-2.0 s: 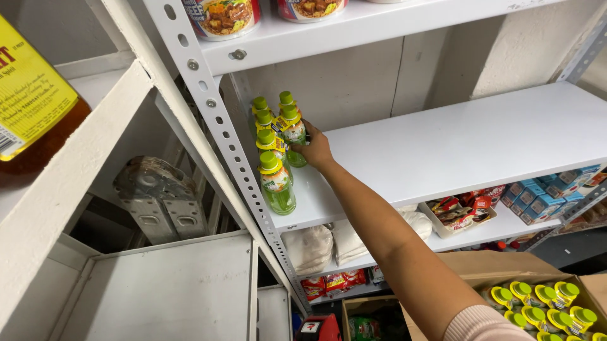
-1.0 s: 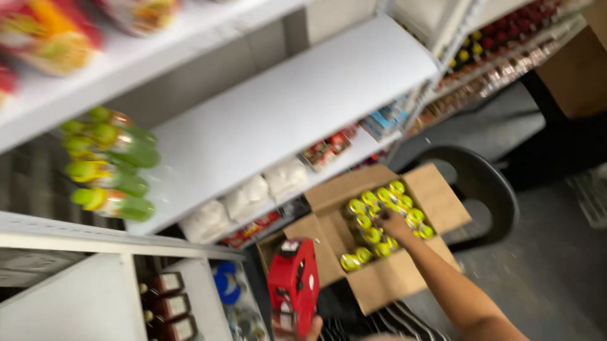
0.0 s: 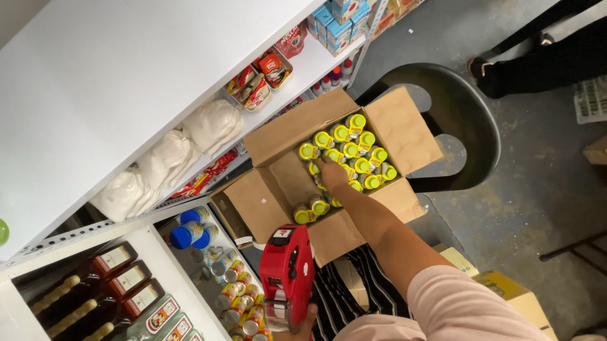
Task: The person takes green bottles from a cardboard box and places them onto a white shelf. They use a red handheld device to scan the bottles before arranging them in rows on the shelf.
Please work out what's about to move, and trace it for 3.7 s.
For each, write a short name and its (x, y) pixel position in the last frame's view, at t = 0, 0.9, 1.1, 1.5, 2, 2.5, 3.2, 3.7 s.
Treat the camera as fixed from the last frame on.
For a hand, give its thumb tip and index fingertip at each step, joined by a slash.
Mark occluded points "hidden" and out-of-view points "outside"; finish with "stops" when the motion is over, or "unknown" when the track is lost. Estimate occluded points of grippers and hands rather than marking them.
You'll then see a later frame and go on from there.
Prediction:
red handheld price labeler: (287, 275) (265, 283) (259, 290) (240, 301) (249, 285) (254, 273) (265, 269) (244, 283)
green drink bottle: (320, 171) (310, 191) (305, 221) (292, 235) (280, 214) (276, 216) (279, 210) (282, 216)
left hand: (311, 307)/(294, 290) (301, 314)/(280, 289) (296, 322)/(274, 297) (282, 328)/(269, 305) (285, 319)/(272, 304) (291, 309)/(283, 321) (298, 307)/(292, 311) (282, 319)/(274, 305)
right hand: (318, 176)/(314, 163) (336, 142)/(306, 156) (316, 172)/(291, 191) (284, 205)/(272, 227) (294, 181)/(266, 191) (299, 191)/(276, 169) (303, 187)/(280, 164) (273, 204)/(273, 173)

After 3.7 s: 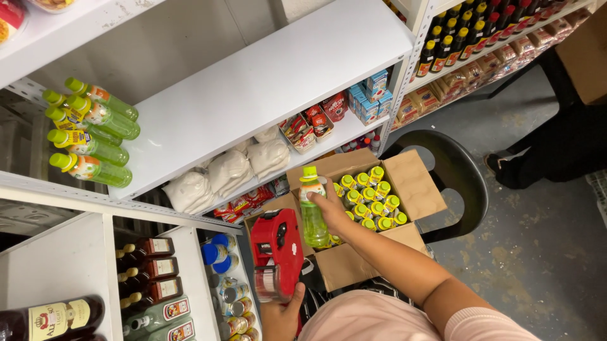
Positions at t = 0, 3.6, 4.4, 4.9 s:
green drink bottle: (314, 207) (117, 133) stops
right hand: (310, 194)/(313, 177) (211, 187)/(220, 167) (346, 216)/(347, 202) (337, 213)/(332, 200)

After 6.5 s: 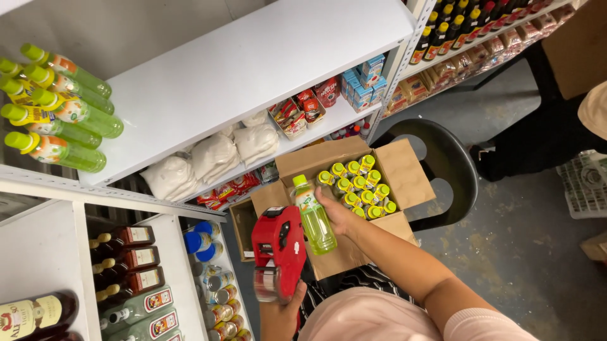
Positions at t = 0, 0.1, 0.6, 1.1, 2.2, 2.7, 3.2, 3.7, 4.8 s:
red handheld price labeler: (279, 252) (283, 254) (285, 240) (287, 245) (234, 262) (157, 284) (127, 276) (122, 273) (174, 253)
green drink bottle: (313, 215) (312, 213) (309, 206) (313, 197) (272, 194) (165, 196) (95, 152) (89, 141) (93, 133)
left hand: (301, 284)/(291, 270) (305, 284)/(292, 269) (309, 274)/(301, 280) (309, 278)/(301, 267) (261, 292)/(251, 279) (190, 307)/(179, 294) (156, 300)/(147, 285) (150, 294)/(142, 278) (193, 289)/(188, 278)
right hand: (318, 187)/(296, 203) (318, 185)/(295, 199) (312, 184)/(296, 181) (325, 176)/(306, 171) (273, 194)/(269, 170) (175, 206)/(168, 174) (111, 166)/(104, 128) (106, 154)/(101, 116) (237, 191)/(247, 172)

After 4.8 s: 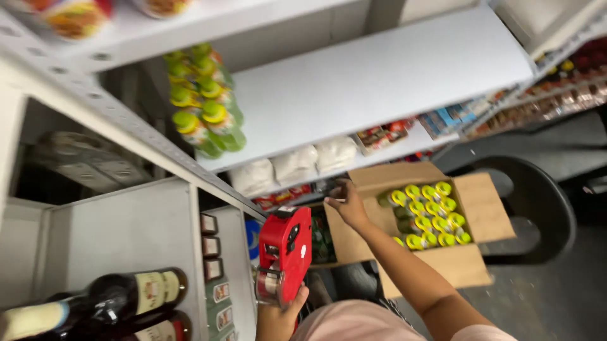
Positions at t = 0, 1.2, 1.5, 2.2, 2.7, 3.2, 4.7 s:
red handheld price labeler: (285, 254) (356, 259) (366, 258) (372, 264) (384, 260) (392, 257) (389, 258)
green drink bottle: hidden (379, 233) (381, 235) (397, 214) (402, 226) (408, 235) (407, 218)
left hand: (304, 292)/(297, 280) (379, 287)/(368, 278) (386, 285)/(371, 269) (395, 295)/(385, 283) (408, 294)/(392, 278) (418, 292)/(403, 279) (417, 297)/(404, 286)
right hand: (326, 201)/(336, 183) (379, 243)/(370, 227) (378, 243)/(368, 230) (415, 182)/(397, 187) (413, 193)/(397, 206) (410, 200)/(386, 216) (426, 193)/(393, 202)

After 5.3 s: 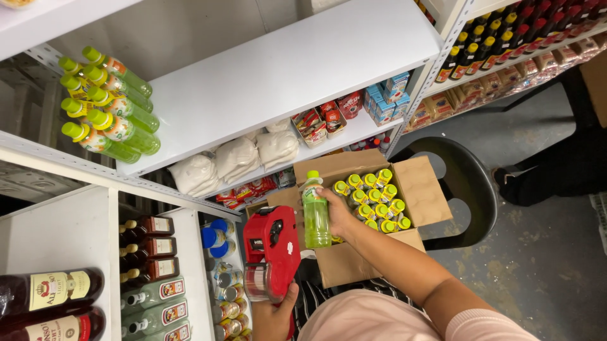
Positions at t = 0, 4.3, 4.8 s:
green drink bottle: (316, 210) (170, 76) (156, 70)
right hand: (319, 189)/(304, 193) (181, 91)/(185, 67) (229, 142)/(234, 130)

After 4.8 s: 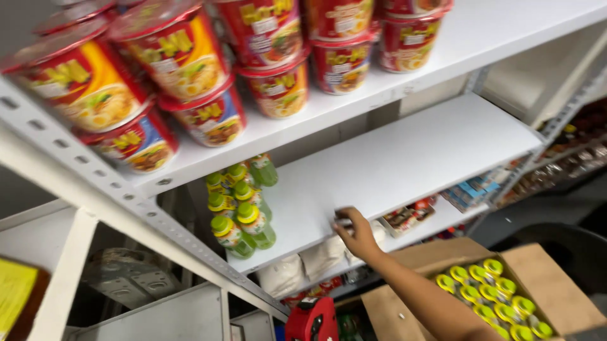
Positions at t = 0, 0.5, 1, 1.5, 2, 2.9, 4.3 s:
red handheld price labeler: hidden (371, 336) outside outside outside (462, 325) outside
green drink bottle: hidden (434, 316) (434, 316) (425, 291) (446, 260) (451, 285) (426, 291)
right hand: (336, 224)/(339, 211) (453, 292)/(458, 288) (444, 308)/(433, 295) (430, 299)/(420, 286) (463, 223)/(446, 219) (432, 243)/(422, 240) (427, 259)/(417, 243)

